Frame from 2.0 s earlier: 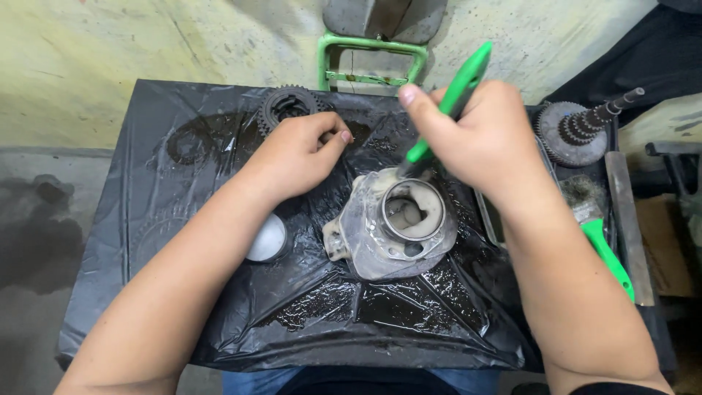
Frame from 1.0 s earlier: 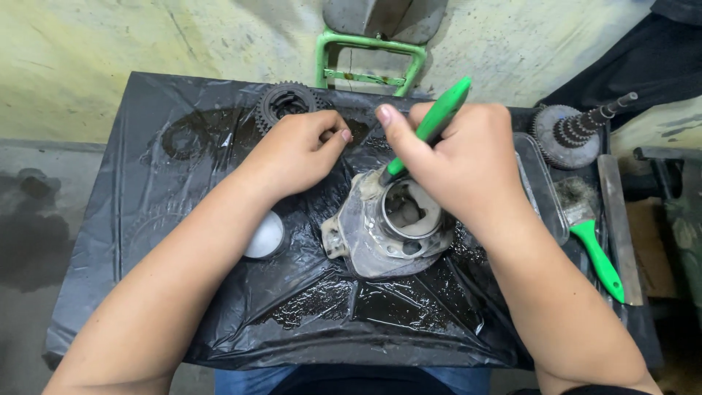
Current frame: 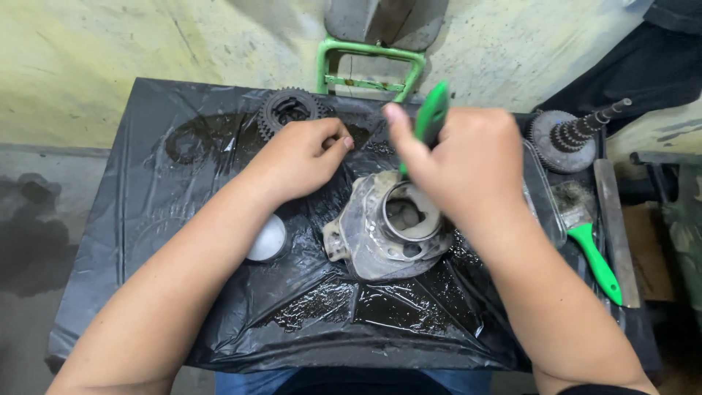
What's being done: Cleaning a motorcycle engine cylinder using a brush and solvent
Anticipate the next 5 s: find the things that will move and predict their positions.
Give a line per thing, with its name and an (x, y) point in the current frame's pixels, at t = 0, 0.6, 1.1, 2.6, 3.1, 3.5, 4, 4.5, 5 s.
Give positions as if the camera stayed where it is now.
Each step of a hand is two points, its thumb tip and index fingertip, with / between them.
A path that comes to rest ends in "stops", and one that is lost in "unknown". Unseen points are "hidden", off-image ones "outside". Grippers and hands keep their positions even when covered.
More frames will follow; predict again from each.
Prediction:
green-handled paintbrush: (418, 138) (433, 134) (427, 139) (494, 133) (481, 135) (503, 119) (483, 174) (520, 179) (547, 162)
right hand: (390, 113)/(439, 161) (408, 101)/(459, 156) (401, 103)/(454, 159) (479, 78)/(469, 139) (463, 83)/(460, 137) (493, 69)/(480, 119) (481, 193)/(455, 168) (527, 188)/(495, 176) (568, 186)/(524, 153)

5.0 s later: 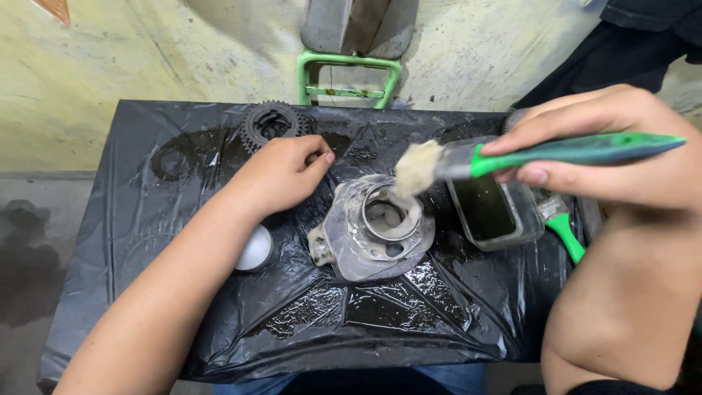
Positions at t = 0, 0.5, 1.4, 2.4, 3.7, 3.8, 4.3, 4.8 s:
green-handled paintbrush: (505, 158) (490, 165) (499, 182) (541, 158) (527, 159) (526, 161) (534, 146) (528, 147)
left hand: (330, 160)/(329, 164) (330, 161)/(328, 165) (331, 161)/(327, 167) (335, 159)/(334, 163) (353, 168)/(343, 166) (347, 174)/(339, 172) (305, 171)/(333, 164) (317, 165)/(337, 165)
right hand: (525, 180)/(484, 151) (489, 157)/(481, 166) (514, 167)/(484, 177) (560, 129)/(537, 135) (530, 150)/(527, 154) (530, 152)/(526, 154) (535, 158)/(532, 140) (534, 148)/(526, 137)

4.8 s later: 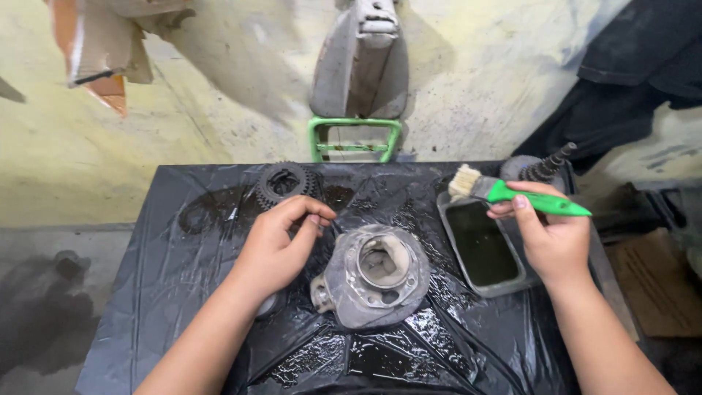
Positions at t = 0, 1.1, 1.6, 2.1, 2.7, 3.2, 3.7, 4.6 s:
green-handled paintbrush: (511, 195) (518, 214) (513, 218) (507, 220) (516, 218) (548, 206) (564, 197) (575, 196)
left hand: (314, 218)/(332, 218) (330, 222)/(337, 225) (331, 225)/(338, 228) (330, 223)/(338, 226) (331, 225)/(338, 229) (332, 230)/(336, 235) stops
right hand: (517, 197)/(509, 186) (521, 197)/(525, 209) (516, 204)/(530, 224) (511, 205)/(527, 230) (526, 199)/(532, 217) (574, 181)/(562, 209) (603, 178)/(572, 197) (620, 179)/(584, 197)

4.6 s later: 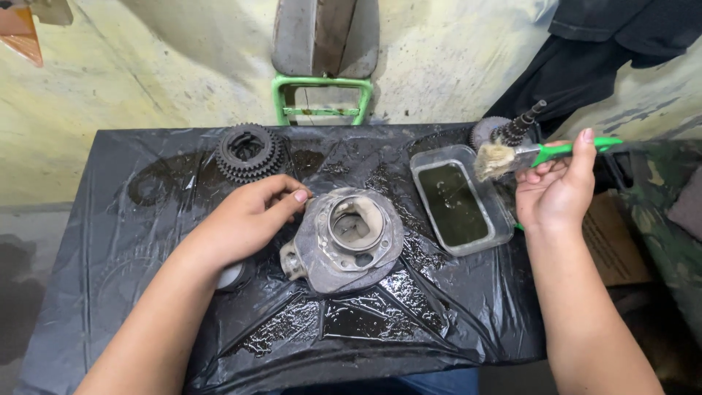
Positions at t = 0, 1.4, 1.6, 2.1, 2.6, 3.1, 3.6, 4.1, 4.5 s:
green-handled paintbrush: (546, 153) (547, 153) (546, 153) (545, 154) (544, 155) (543, 150) (540, 152) (531, 156) (528, 156)
right hand: (590, 133)/(554, 153) (588, 134)/(556, 155) (587, 135)/(555, 155) (587, 135)/(551, 155) (588, 136)/(551, 155) (586, 135)/(548, 151) (579, 135)/(546, 147) (565, 139)/(536, 148) (560, 137)/(535, 148)

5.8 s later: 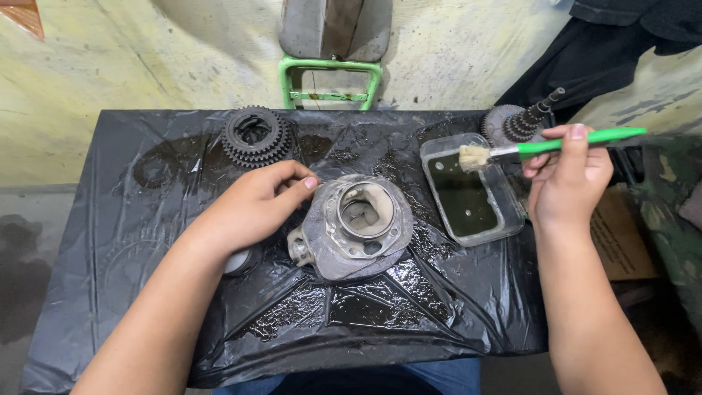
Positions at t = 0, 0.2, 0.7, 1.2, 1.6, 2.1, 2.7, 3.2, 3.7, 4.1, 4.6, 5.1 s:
green-handled paintbrush: (537, 148) (540, 144) (444, 167) (397, 172) (408, 157) (451, 151) (430, 159) (433, 170) (431, 172) (422, 153) (429, 164) (433, 177)
right hand: (579, 126)/(545, 137) (588, 127)/(555, 138) (458, 143)/(449, 153) (395, 148)/(403, 159) (411, 125)/(422, 139) (452, 139)/(444, 141) (429, 161)/(419, 159) (436, 168)/(421, 171) (435, 165)/(423, 172) (425, 146)/(415, 151) (428, 158)/(418, 164) (435, 174)/(425, 181)

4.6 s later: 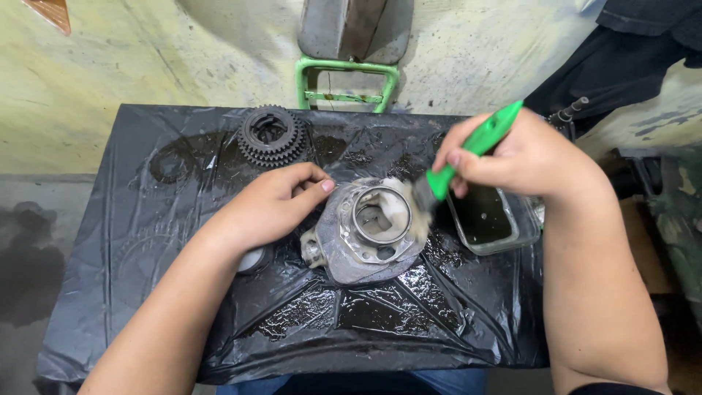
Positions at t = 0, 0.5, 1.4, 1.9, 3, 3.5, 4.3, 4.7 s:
green-handled paintbrush: (450, 170) (454, 183) (445, 171) (440, 155) (451, 182) (449, 178) (447, 279) (417, 308)
left hand: (330, 186)/(332, 192) (329, 186)/(332, 191) (330, 186)/(332, 192) (330, 186)/(331, 194) (329, 187)/(331, 193) (329, 186)/(331, 193) (327, 181)/(329, 173) (334, 165)/(336, 162)
right hand: (449, 164)/(438, 170) (456, 181)/(444, 187) (447, 163)/(435, 169) (440, 149)/(430, 150) (448, 167)/(440, 181) (444, 164)/(439, 176) (454, 271)/(451, 284) (419, 304)/(428, 320)

